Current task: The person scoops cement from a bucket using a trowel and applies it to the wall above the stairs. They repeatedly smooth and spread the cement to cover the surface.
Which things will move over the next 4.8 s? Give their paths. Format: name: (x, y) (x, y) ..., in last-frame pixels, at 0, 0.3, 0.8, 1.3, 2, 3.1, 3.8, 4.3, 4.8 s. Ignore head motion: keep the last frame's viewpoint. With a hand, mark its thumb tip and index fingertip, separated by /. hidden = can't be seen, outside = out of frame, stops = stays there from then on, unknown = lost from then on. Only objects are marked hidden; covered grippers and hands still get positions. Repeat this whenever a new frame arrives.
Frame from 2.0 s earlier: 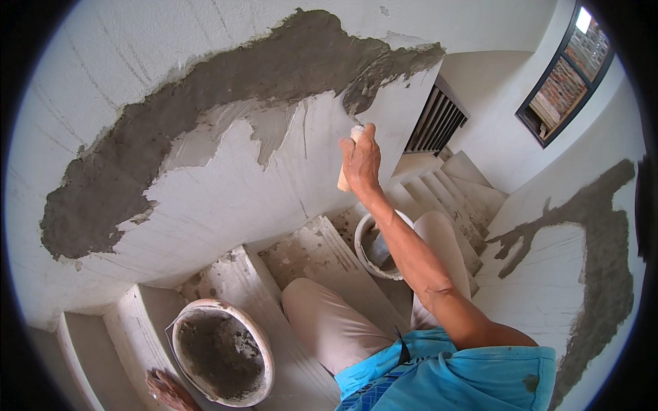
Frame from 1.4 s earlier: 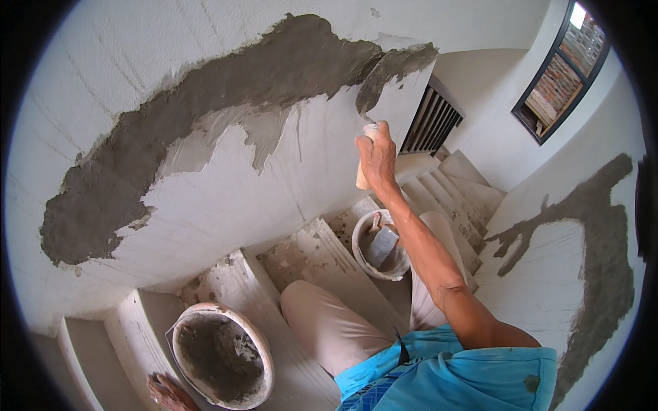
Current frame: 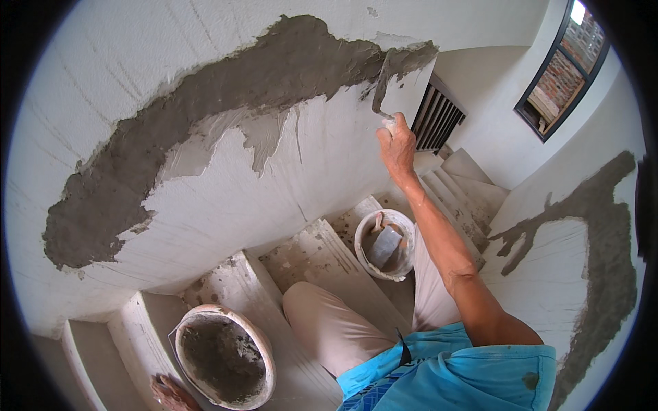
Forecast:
cement trowel with wooden handle: (385, 114) (381, 122) (388, 117) (393, 115) (372, 116) (350, 143) (367, 122) (360, 129) (370, 133)
right hand: (384, 131)/(390, 126) (387, 137)/(393, 129) (399, 130)/(405, 123) (402, 129)/(410, 123) (373, 134)/(385, 125) (350, 161)/(361, 153) (360, 143)/(371, 138) (359, 151)/(367, 143) (365, 152)/(376, 146)

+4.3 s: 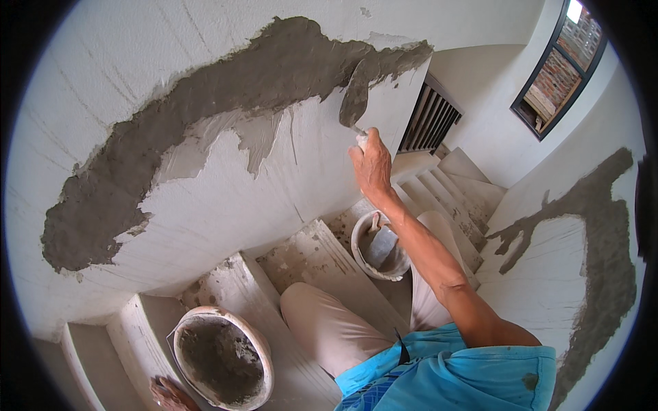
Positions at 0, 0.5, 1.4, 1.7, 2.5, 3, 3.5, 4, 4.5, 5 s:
cement trowel with wooden handle: (356, 128) (366, 133) (353, 122) (351, 147) (382, 123) (379, 121) (340, 132) (338, 131) (337, 137) (343, 133)
right hand: (355, 151)/(363, 143) (362, 152)/(372, 146) (349, 140)/(360, 136) (351, 165)/(361, 159) (378, 139)/(388, 133) (378, 136)/(388, 131) (343, 150)/(351, 144) (339, 149)/(350, 143) (343, 151)/(351, 146) (355, 146)/(363, 140)

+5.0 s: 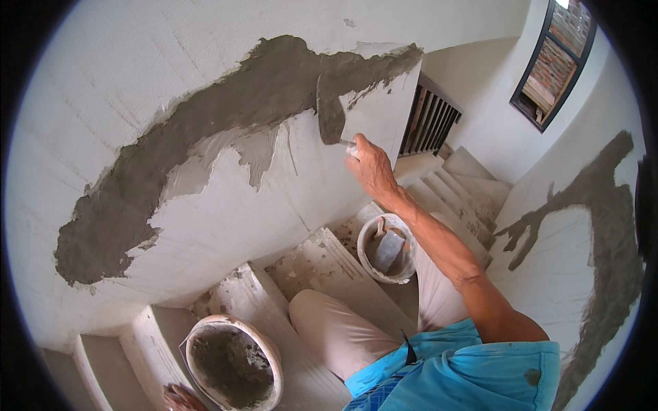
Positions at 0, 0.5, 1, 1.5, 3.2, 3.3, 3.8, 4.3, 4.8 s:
cement trowel with wooden handle: (342, 141) (346, 156) (384, 114) (376, 114) (328, 184) (328, 185) (367, 224) (203, 359) (184, 370)
left hand: (181, 382)/(169, 385) (179, 382)/(167, 384) (179, 385)/(166, 381) (176, 386)/(163, 382) (192, 403)/(177, 402) (193, 403)/(178, 402) (200, 402)/(186, 401) (195, 391)/(180, 393) (202, 387)/(184, 390)
right hand: (355, 153)/(362, 147) (357, 164)/(363, 158) (376, 132)/(383, 131) (366, 137)/(374, 131) (357, 212)/(356, 196) (359, 212)/(357, 197) (406, 230)/(399, 230) (270, 337)/(280, 341) (293, 291)/(298, 292)

